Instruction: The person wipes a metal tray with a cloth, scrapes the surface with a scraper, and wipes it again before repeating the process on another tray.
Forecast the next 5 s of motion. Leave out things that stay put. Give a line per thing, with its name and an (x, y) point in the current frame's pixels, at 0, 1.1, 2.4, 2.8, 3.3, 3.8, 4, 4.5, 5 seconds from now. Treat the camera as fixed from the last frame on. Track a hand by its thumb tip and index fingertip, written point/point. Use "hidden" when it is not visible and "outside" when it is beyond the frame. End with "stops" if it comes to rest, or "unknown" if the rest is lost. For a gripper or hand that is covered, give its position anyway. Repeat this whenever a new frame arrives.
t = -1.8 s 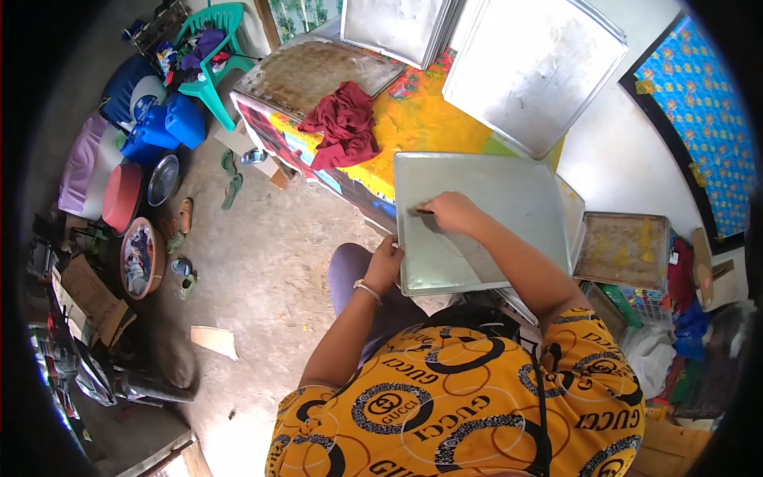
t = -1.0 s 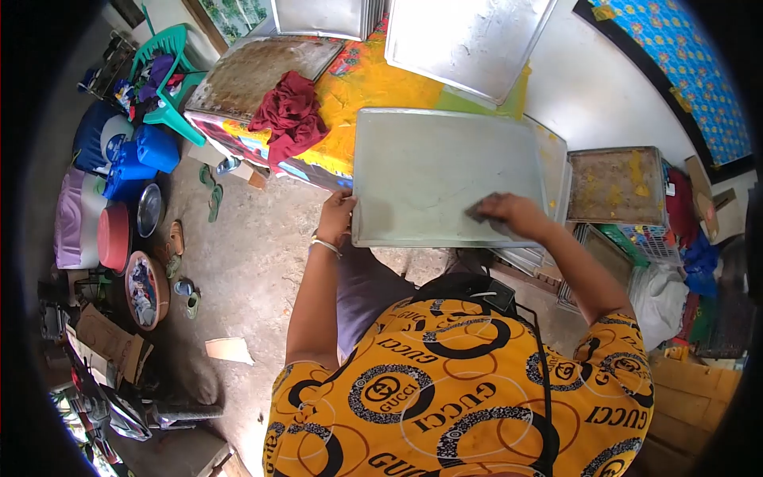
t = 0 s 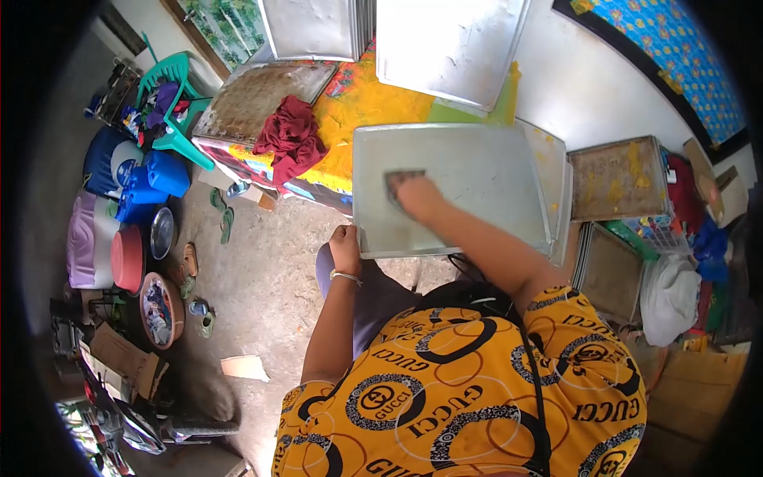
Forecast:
grey metal baking tray: (448, 188) (431, 187) stops
dark red cloth: (291, 138) (291, 138) (291, 138) (291, 138) (291, 138) (288, 139) (199, 160) (204, 287) (243, 280)
dark square scraper: (404, 188) (482, 183) (466, 152) (468, 161) (476, 161) (485, 159) (447, 152) (303, 186) (254, 244)
left hand: (352, 225)/(357, 230) (332, 225)/(337, 227) (316, 234)/(307, 229) (330, 322)/(325, 318) (294, 194)/(260, 165) (260, 125)/(251, 114) (157, 167)/(156, 154) (192, 284)/(197, 267) (215, 251)/(231, 250)
right hand: (405, 188)/(404, 181) (478, 189)/(476, 178) (469, 156)/(462, 149) (469, 163)/(462, 150) (475, 162)/(470, 151) (482, 157)/(478, 146) (445, 154)/(438, 142) (288, 198)/(278, 190) (246, 268)/(240, 270)

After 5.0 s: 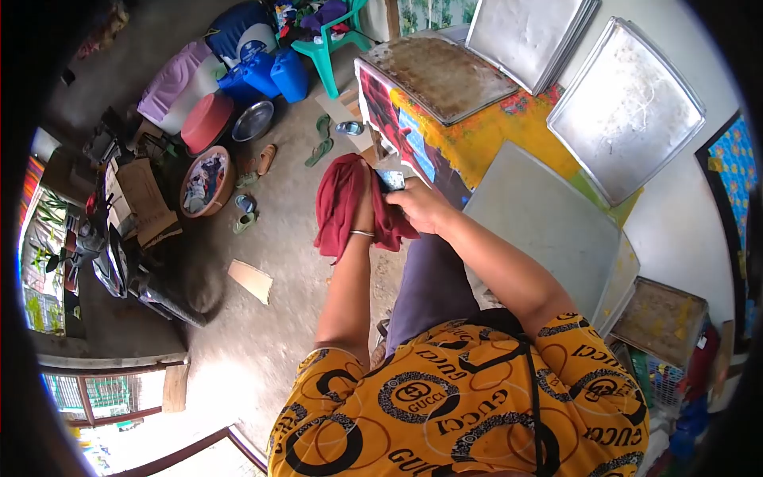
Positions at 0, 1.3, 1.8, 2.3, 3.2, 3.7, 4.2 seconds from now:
dark red cloth: (353, 205) (355, 235) (426, 186) (610, 265) (604, 241) (528, 173) (506, 181)
dark square scraper: (391, 182) (485, 132) (493, 126) stops
left hand: (369, 161)/(377, 172) (358, 249)/(344, 240) (429, 190)/(418, 153) (530, 287)/(563, 234) (506, 287)/(543, 257) (520, 268)/(538, 259) (515, 266)/(538, 259)
right hand: (385, 197)/(377, 194) (488, 137)/(485, 151) (457, 255)/(474, 167) (612, 280)/(621, 268) (598, 215)/(615, 219) (508, 158)/(525, 150) (492, 185)/(498, 175)

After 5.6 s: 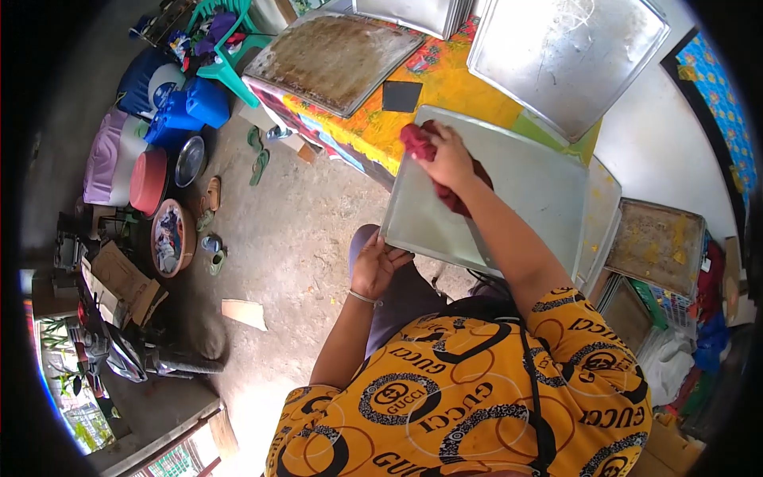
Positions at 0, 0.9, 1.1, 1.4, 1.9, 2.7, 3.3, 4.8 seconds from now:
dark red cloth: (444, 166) (530, 286) (572, 301) (567, 352) (561, 393) (668, 322) (560, 195) (447, 233)
left hand: (377, 234)/(394, 227) (378, 228)/(392, 223) (379, 225)/(393, 222) (347, 231)/(342, 223) (375, 293)/(366, 273) (451, 315)/(451, 295) (395, 232)/(406, 224) (374, 217)/(399, 212)
right hand: (419, 158)/(427, 134) (526, 289)/(522, 276) (572, 308)/(572, 297) (577, 359)/(579, 349) (567, 401)/(572, 398) (701, 338)/(711, 320) (580, 194)/(593, 174) (439, 259)/(431, 239)

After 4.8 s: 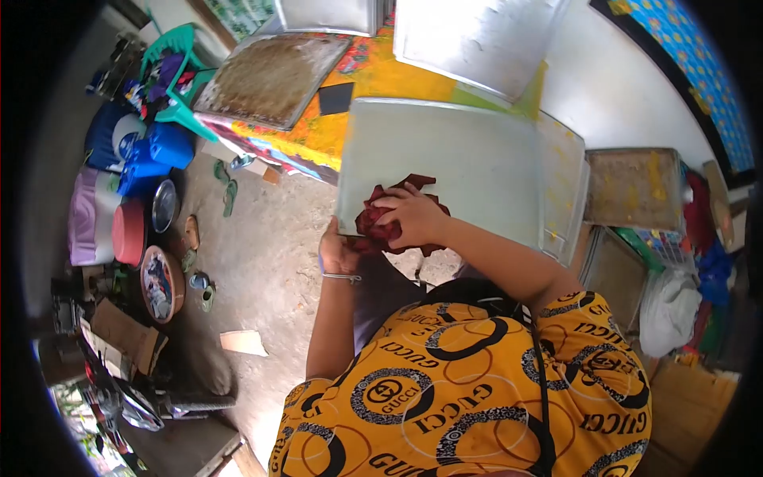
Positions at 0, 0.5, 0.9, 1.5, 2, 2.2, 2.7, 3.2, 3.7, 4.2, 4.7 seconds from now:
dark red cloth: (397, 216) (542, 232) (578, 339) (608, 202) (513, 203) (509, 198) (475, 134) (386, 125) (526, 146) (542, 274) (516, 185)
left hand: (327, 216)/(351, 207) (330, 217)/(349, 210) (346, 259)/(318, 243) (328, 264)/(309, 255) (433, 271)/(439, 238) (426, 236)/(450, 212) (427, 230)/(449, 209) (426, 234)/(445, 214) (430, 230)/(449, 210) (427, 238)/(448, 209) (333, 220)/(336, 212)
right hand: (394, 243)/(383, 225) (541, 243)/(544, 221) (581, 325)/(592, 321) (630, 195)/(627, 185) (509, 204)/(524, 174) (494, 200)/(507, 171) (452, 129)/(463, 106) (362, 128)/(364, 106) (519, 142)/(530, 129) (539, 269)/(548, 250) (501, 157)/(521, 144)

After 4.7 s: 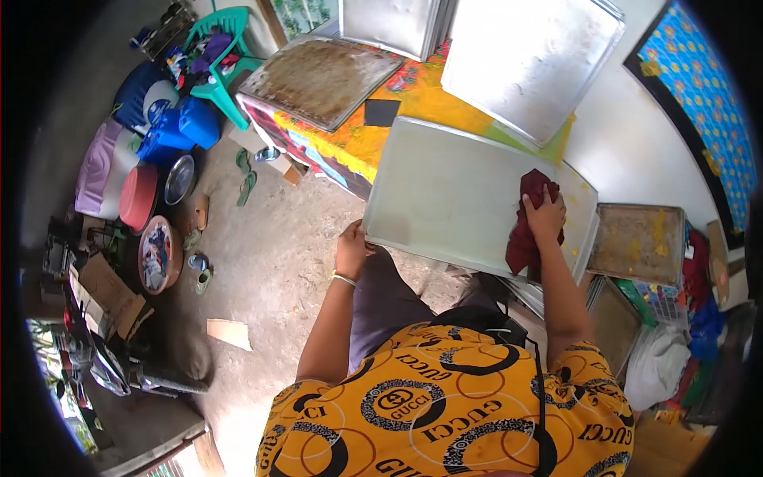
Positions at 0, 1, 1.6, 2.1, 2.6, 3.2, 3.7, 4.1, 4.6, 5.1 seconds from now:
dark red cloth: (533, 223) (503, 272) (549, 183) (453, 84) (446, 94) stops
dark square scraper: (381, 112) (381, 112) (381, 112) (381, 112) (373, 107) (373, 108) (454, 66) (445, 89) (452, 84) (515, 139)
left hand: (361, 225)/(364, 219) (366, 216)/(364, 215) (377, 239)/(373, 235) (367, 269)/(352, 249) (371, 274)/(355, 249) stops
right hand: (524, 195)/(543, 187) (512, 287)/(500, 275) (554, 173)/(550, 150) (409, 104)/(405, 85) (378, 126)/(373, 113) (383, 112)/(377, 100) (461, 69)/(465, 63) (442, 108)/(440, 97) (461, 76)/(461, 70) (514, 129)/(512, 127)

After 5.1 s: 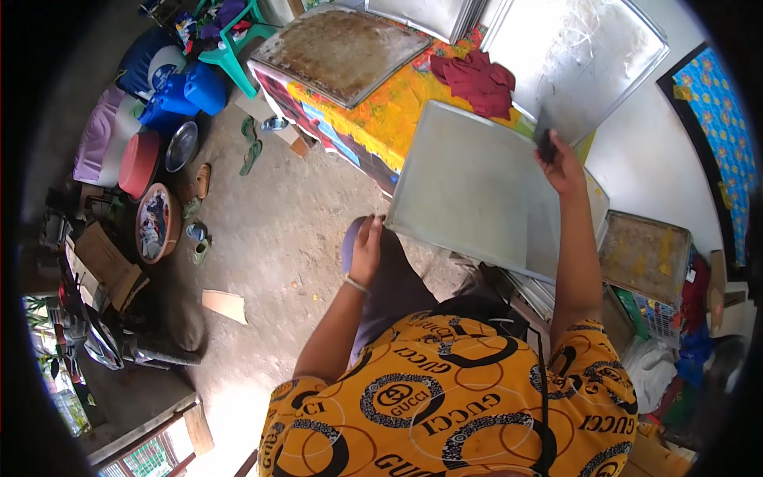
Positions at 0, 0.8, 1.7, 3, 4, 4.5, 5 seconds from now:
grey metal baking tray: (480, 191) (502, 203) (499, 206) (499, 206) (499, 206) (499, 206) (522, 210)
dark red cloth: (476, 81) (476, 81) (476, 81) (476, 81) (466, 74) (611, 73) (674, 333)
dark square scraper: (546, 141) (454, 241) (449, 221) (554, 178) (402, 101) stops
left hand: (380, 224)/(381, 219) (420, 215)/(407, 215) (398, 226)/(392, 217) (378, 285)/(363, 259) (360, 345)/(345, 326) (393, 250)/(419, 225) (446, 243)/(462, 226)
right hand: (549, 133)/(546, 129) (459, 258)/(441, 239) (452, 241)/(435, 222) (562, 185)/(556, 164) (479, 86)/(486, 70) (673, 97)/(676, 82) (696, 341)/(696, 323)

